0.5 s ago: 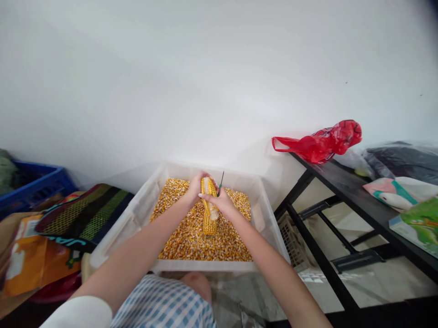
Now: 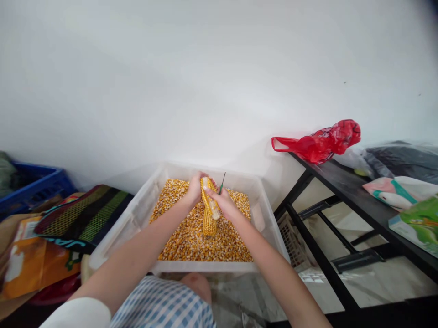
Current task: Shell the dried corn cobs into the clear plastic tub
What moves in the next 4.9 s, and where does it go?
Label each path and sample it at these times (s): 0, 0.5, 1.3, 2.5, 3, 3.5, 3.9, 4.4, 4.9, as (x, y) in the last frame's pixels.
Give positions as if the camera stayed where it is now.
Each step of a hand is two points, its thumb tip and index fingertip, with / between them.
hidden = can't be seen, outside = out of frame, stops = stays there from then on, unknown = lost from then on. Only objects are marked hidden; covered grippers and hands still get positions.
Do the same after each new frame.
green-handled screwdriver: (222, 186) (221, 185) (224, 186) hidden (226, 185) (223, 191) (220, 198) (219, 209) (217, 207)
left hand: (205, 173)/(210, 177) (209, 174)/(212, 179) (208, 174)/(215, 181) (216, 180)/(218, 186) unknown

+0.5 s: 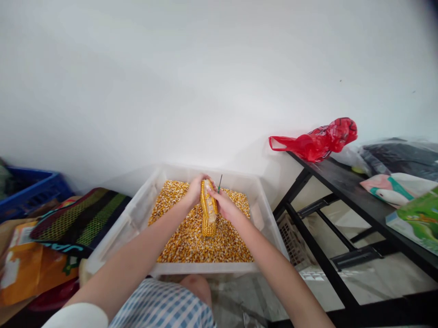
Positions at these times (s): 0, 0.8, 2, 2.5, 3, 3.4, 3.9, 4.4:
green-handled screwdriver: (220, 186) (222, 186) hidden (224, 185) (222, 191) (219, 198) (218, 209) (216, 208)
left hand: (207, 175)/(211, 180) (206, 175)/(213, 182) (214, 180)/(216, 186) unknown

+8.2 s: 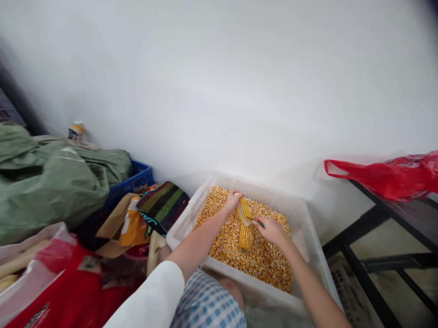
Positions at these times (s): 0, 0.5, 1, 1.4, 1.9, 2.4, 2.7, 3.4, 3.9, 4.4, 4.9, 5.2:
dried yellow corn cob: (246, 222) (245, 225) (244, 226) (243, 228) (238, 230) (242, 229) (243, 229) (243, 228) (242, 228) (246, 220) stops
left hand: (244, 194)/(242, 195) (245, 196)/(243, 197) (245, 197)/(243, 197) (242, 198)/(242, 196) (223, 233)/(224, 216) unknown

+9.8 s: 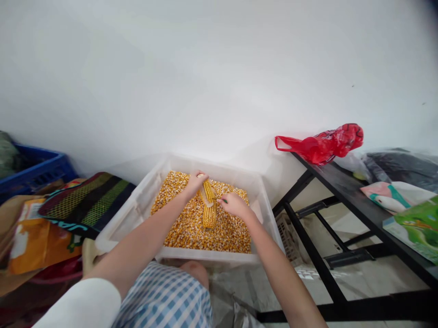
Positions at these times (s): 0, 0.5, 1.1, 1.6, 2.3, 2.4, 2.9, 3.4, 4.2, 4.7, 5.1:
green-handled screwdriver: (223, 200) (220, 200) (217, 202) (220, 198) (219, 205) (219, 202) (218, 200) (213, 219) (218, 199) stops
left hand: (208, 177)/(206, 177) (207, 177)/(206, 177) (208, 177)/(207, 176) (218, 181)/(217, 179) (219, 182)/(217, 181) (214, 179)/(212, 179) (208, 176)/(206, 177) (225, 187)/(224, 184) (205, 176)/(203, 177) stops
right hand: (219, 201)/(222, 205) (218, 202)/(220, 205) (215, 202)/(217, 206) (218, 200)/(224, 206) (218, 211)/(223, 212) (216, 208)/(222, 212) (216, 202)/(220, 207) (214, 218)/(219, 222) (215, 199)/(220, 206) stops

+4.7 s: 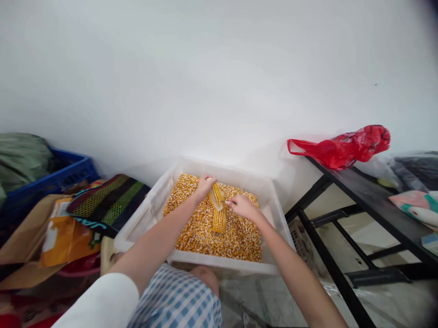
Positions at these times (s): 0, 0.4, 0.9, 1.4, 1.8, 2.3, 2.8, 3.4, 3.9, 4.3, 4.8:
left hand: (217, 179)/(215, 180) (216, 179)/(215, 181) (216, 179)/(214, 181) (217, 179)/(215, 180) (221, 180)/(218, 180) (236, 188)/(235, 186) (223, 180)/(221, 181) (222, 180)/(219, 180) (224, 180)/(221, 180) (236, 187)/(232, 185) (230, 182)/(227, 182)

